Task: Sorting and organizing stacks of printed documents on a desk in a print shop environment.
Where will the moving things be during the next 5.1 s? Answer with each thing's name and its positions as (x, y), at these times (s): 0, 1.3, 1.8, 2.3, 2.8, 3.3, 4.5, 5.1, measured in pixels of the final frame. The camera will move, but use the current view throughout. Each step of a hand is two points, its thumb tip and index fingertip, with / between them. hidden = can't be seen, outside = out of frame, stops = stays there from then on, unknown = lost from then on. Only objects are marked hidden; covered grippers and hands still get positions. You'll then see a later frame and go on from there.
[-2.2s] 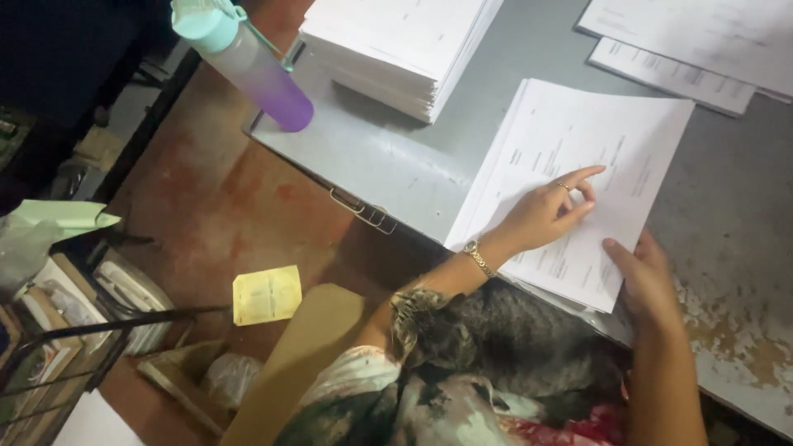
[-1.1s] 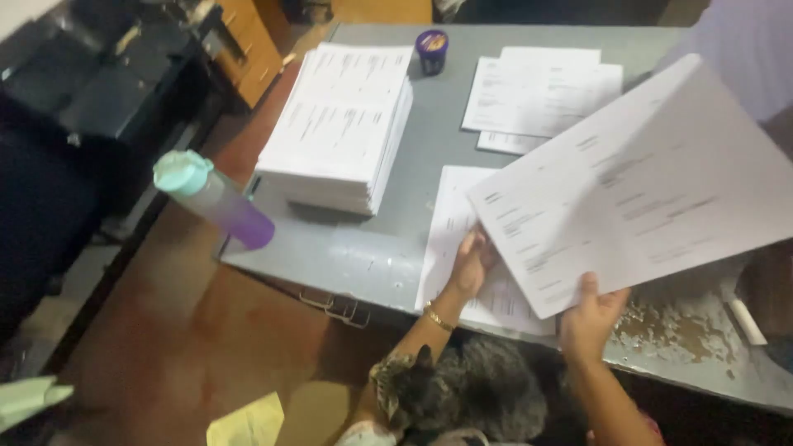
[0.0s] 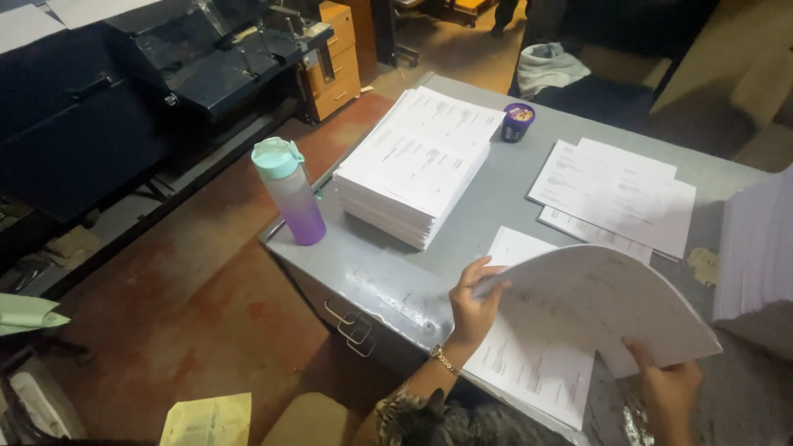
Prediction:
sheaf of printed sheets: (595, 297) (606, 298) (610, 296) (597, 269) (610, 263) (575, 334) stops
left hand: (509, 283)/(491, 260) (500, 277)/(492, 263) (498, 275)/(494, 264) (509, 287)/(502, 283) (495, 277)/(505, 278) (517, 296)/(516, 302) (522, 305)/(512, 296) (522, 311)/(514, 302)
right hand: (628, 337)/(649, 331) (614, 333)/(635, 329) (616, 339)/(639, 344) (655, 321)/(670, 328) (604, 321)/(613, 317) (638, 366)/(627, 359) (624, 360)/(629, 365) (624, 365)/(633, 363)

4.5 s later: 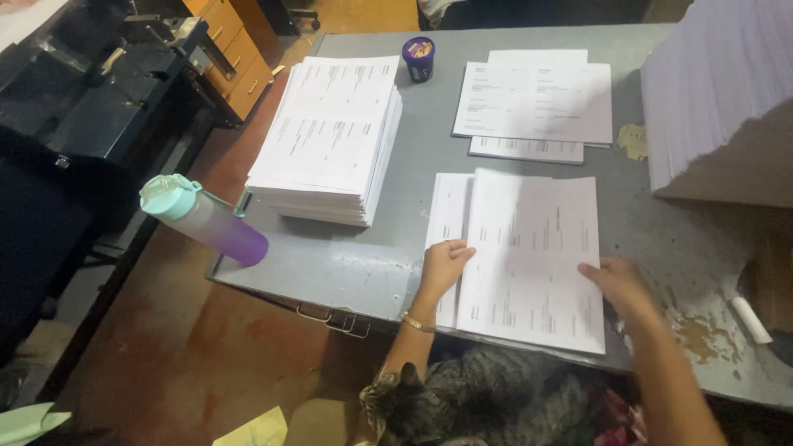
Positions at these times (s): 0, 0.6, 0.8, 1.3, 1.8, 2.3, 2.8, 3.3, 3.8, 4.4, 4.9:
sheaf of printed sheets: (530, 258) (534, 260) (535, 250) (533, 253) (526, 257) (515, 253) (500, 245) (486, 238) (493, 243) (495, 247) (492, 251)
left hand: (473, 247)/(464, 241) (475, 253)/(467, 246) (474, 248)/(468, 244) (474, 249)/(466, 243) (474, 252)/(465, 243) (463, 250)/(459, 225) (489, 254)/(487, 239) (481, 251)/(490, 250) (480, 242)/(502, 248) (481, 248)/(485, 231) (480, 256)/(487, 239)
right hand: (578, 264)/(586, 265) (581, 268)/(590, 261) (584, 261)/(588, 255) (577, 269)/(589, 262) (577, 273)/(582, 268) (563, 262)/(573, 257) (543, 245)/(539, 242) (480, 283)/(491, 237) (489, 278)/(504, 234) stops

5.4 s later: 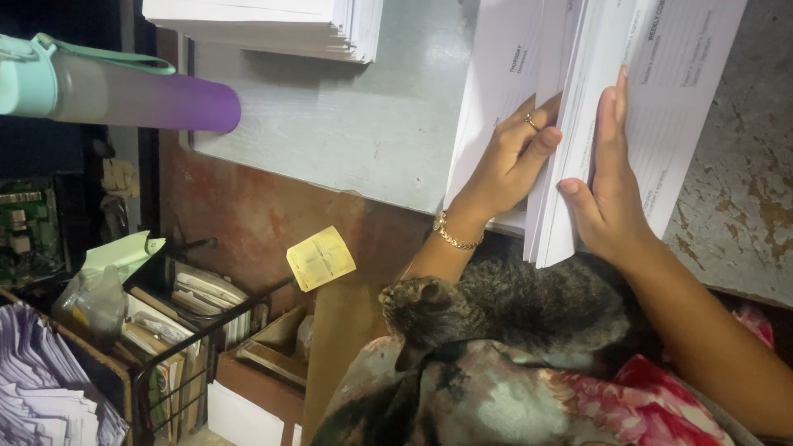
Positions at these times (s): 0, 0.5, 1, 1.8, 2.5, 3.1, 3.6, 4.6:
left hand: (553, 133)/(540, 159) (541, 125)/(559, 80) (558, 133)/(571, 86) (555, 129)/(566, 81) (551, 127)/(566, 81) (550, 120)/(548, 68) (557, 128)/(565, 80) (562, 129)/(567, 84)

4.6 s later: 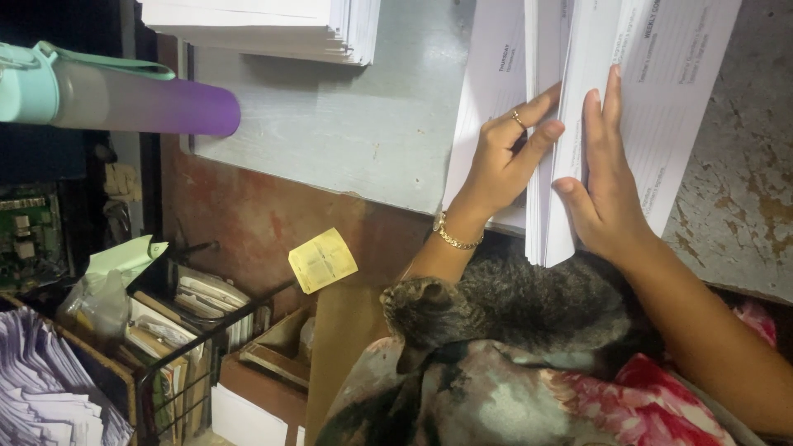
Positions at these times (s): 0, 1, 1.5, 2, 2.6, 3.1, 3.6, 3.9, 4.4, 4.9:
sheaf of printed sheets: (570, 124) (572, 125) (571, 125) (571, 124) (572, 124) (573, 123) (574, 122) (575, 121) (573, 111) (579, 99)
left hand: (559, 128)/(564, 83) (558, 127)/(562, 83) (547, 118)/(544, 68) (561, 130)/(558, 82) (561, 129)/(561, 74) (561, 127)/(560, 73) (560, 123)/(557, 67) (561, 126)/(558, 68) (549, 110)/(530, 39) (554, 125)/(577, 107)
right hand: (560, 179)/(597, 91) (561, 178)/(599, 92) (564, 177)/(603, 91) (563, 180)/(601, 89) (566, 181)/(603, 89) (568, 182)/(605, 88) (574, 185)/(611, 87) (572, 186)/(607, 87) (591, 195)/(618, 83) (663, 187)/(725, 128)

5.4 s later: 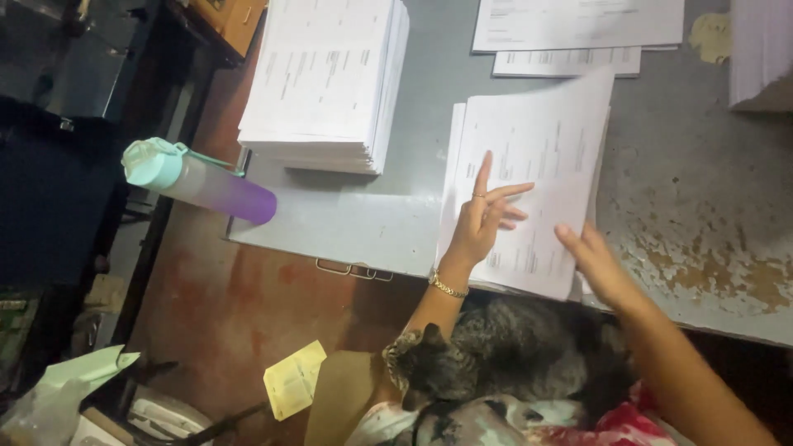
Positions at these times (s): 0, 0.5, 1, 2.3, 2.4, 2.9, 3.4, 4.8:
sheaf of printed sheets: (535, 183) (592, 149) (610, 123) (600, 187) (606, 177) (599, 171) (628, 173) outside
left hand: (503, 197)/(491, 154) (464, 195)/(465, 165) (491, 191)/(480, 167) (480, 192)/(468, 179) (482, 191)/(473, 180) (468, 184)/(459, 167) (485, 188)/(486, 190) (516, 203)/(520, 187)
right hand: (558, 228)/(557, 210) (612, 226)/(616, 206) (585, 222)/(605, 209) (648, 215)/(681, 185) (647, 211)/(680, 181) (645, 205)/(670, 183) (686, 229)/(700, 229) (701, 7)/outside

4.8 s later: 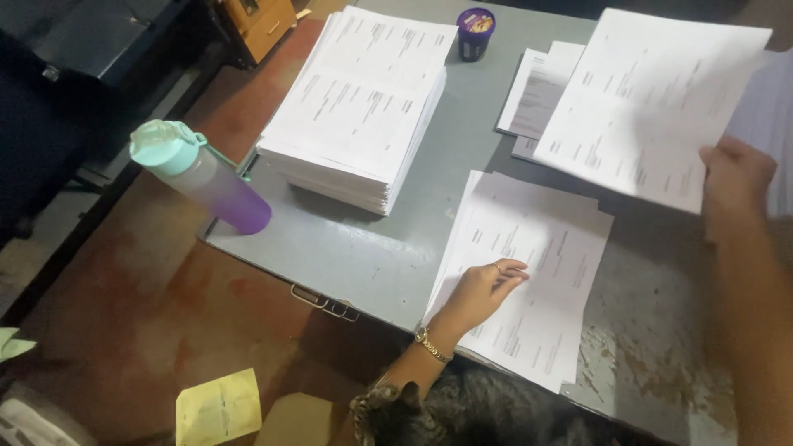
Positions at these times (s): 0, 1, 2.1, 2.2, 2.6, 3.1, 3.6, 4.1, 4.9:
sheaf of printed sheets: (650, 109) (595, 107) (598, 100) (609, 161) stops
uneven sheaf of printed sheets: (523, 275) (523, 275) (523, 275) (523, 275) (523, 275) (531, 272) (589, 281) (618, 309) (592, 311)
left hand: (523, 281)/(527, 266) (518, 276)/(523, 264) (522, 278)/(527, 264) (523, 278)/(530, 265) (495, 255)/(497, 241) (495, 255)/(486, 231) (525, 276)/(526, 257) (517, 269)/(524, 257) (522, 278)/(511, 257)
right hand: (703, 153)/(711, 142) (650, 131)/(658, 123) (658, 123)/(656, 125) (662, 127)/(675, 121) (554, 353)/(563, 302) (545, 389)/(539, 339) (562, 401)/(573, 349) (659, 415)/(638, 379) (563, 332)/(556, 306)

